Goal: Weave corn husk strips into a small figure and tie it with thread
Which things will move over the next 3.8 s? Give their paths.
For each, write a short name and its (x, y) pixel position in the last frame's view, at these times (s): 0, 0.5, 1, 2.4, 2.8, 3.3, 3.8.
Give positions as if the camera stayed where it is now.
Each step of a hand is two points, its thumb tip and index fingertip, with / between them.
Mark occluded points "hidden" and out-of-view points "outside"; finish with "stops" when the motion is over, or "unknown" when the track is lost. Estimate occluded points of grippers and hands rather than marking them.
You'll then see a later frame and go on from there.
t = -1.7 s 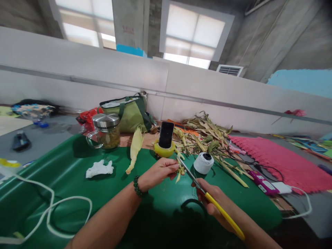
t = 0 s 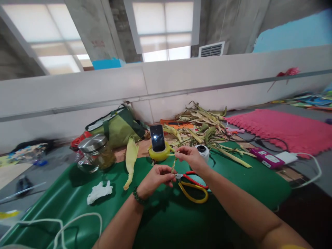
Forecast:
small woven corn husk figure: (173, 159) (230, 127) (221, 161) (225, 163) stops
large pale yellow-green corn husk: (131, 160) (131, 160) (131, 160) hidden (150, 144) (154, 144) (144, 146)
left hand: (179, 176)/(178, 176) (179, 176)/(179, 175) (172, 163)/(170, 160) unknown
right hand: (175, 154)/(176, 152) (228, 129)/(225, 125) (222, 154)/(222, 153) (169, 155)/(167, 156) (152, 148)/(157, 151) (163, 142)/(164, 149) (167, 144)/(166, 142)

